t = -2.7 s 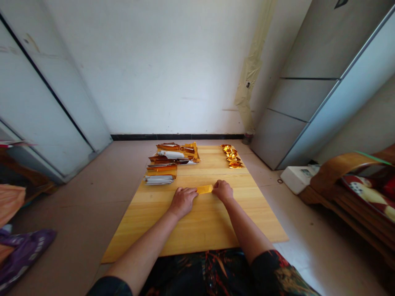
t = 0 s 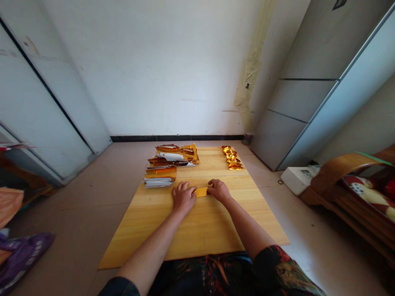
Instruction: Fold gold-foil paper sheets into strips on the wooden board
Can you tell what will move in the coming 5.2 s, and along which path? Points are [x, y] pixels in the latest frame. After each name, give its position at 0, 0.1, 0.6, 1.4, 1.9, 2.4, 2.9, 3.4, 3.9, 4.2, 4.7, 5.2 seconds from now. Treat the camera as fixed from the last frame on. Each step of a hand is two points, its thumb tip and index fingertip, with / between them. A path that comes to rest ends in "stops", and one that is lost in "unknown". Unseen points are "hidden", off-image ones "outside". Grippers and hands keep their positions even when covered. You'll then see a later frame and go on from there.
left hand: [194, 193]/[196, 188] [196, 194]/[196, 188] [194, 195]/[198, 189] [197, 194]/[198, 192] [196, 201]/[201, 200] [195, 200]/[197, 198] [197, 199]/[197, 201] [196, 193]/[195, 197] [196, 193]/[193, 195] [196, 193]/[193, 194] [196, 192]/[196, 191] [198, 197]/[199, 199]
right hand: [209, 191]/[208, 185] [210, 192]/[209, 185] [213, 193]/[211, 192] [212, 194]/[209, 196] [211, 196]/[209, 198] [210, 197]/[208, 198] [209, 199]/[208, 200] [211, 194]/[213, 195] [211, 194]/[214, 193] [211, 195]/[214, 192] [212, 193]/[214, 190] [211, 192]/[209, 192]

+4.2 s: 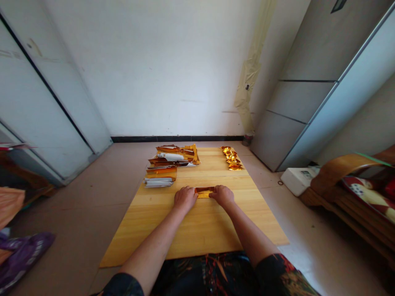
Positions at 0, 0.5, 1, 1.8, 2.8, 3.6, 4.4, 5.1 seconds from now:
left hand: [196, 194]/[193, 195] [196, 193]/[196, 192] [198, 197]/[199, 200] [197, 201]/[200, 201] [197, 202]/[200, 201] [198, 201]/[200, 201] [196, 197]/[198, 198] [195, 194]/[195, 192]
right hand: [211, 195]/[214, 193] [212, 193]/[214, 190] [211, 192]/[209, 192] [208, 195]/[210, 189] [207, 195]/[207, 193] [214, 197]/[214, 195] [205, 193]/[203, 194] [205, 194]/[203, 194]

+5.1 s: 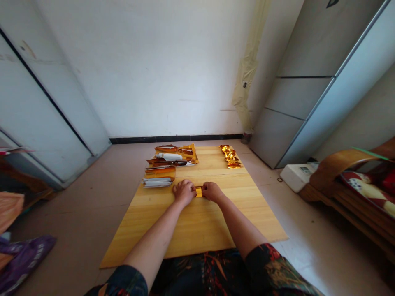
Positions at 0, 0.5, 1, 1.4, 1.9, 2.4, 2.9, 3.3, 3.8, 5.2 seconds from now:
right hand: [205, 193]/[202, 193] [204, 193]/[202, 193] [204, 194]/[202, 194] [204, 194]/[202, 194] [205, 193]/[202, 194] [205, 193]/[202, 194] [205, 193]/[202, 194] [209, 187]/[205, 185] [209, 187]/[207, 187] [208, 200]/[208, 198]

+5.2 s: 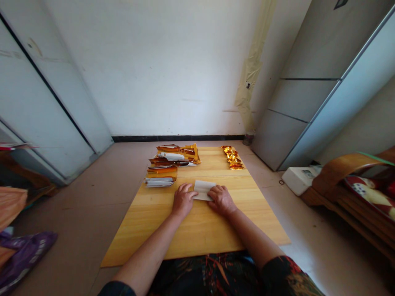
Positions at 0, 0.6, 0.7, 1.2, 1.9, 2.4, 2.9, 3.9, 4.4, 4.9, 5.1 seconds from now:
left hand: [189, 196]/[198, 194] [199, 200]/[206, 198] [202, 202]/[207, 201] [203, 203]/[207, 199] [201, 203]/[206, 199] [199, 203]/[205, 201] [200, 202]/[205, 197] [200, 200]/[207, 192] [203, 203]/[208, 196] stops
right hand: [209, 201]/[209, 199] [205, 207]/[208, 201] [205, 206]/[207, 200] [215, 187]/[213, 178] [211, 192]/[208, 191] [209, 195]/[207, 194] [210, 198]/[208, 196] [214, 200]/[211, 197] [216, 202]/[211, 200] [211, 203]/[214, 201] [210, 202]/[213, 200]

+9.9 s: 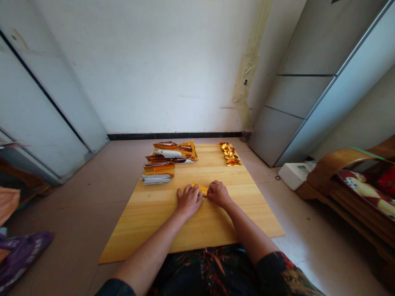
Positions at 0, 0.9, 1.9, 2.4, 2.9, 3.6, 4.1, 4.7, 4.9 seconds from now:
left hand: [202, 197]/[200, 192] [199, 197]/[201, 193] [200, 197]/[201, 191] [200, 197]/[203, 192] [196, 194]/[201, 194] [195, 199]/[201, 197] [194, 198]/[200, 198] [197, 204]/[200, 198] [197, 202]/[200, 197]
right hand: [209, 195]/[209, 194] [206, 196]/[209, 194] [207, 195]/[210, 194] [212, 193]/[210, 193] [210, 196]/[204, 195] [209, 193]/[205, 191] [207, 200]/[201, 198] stops

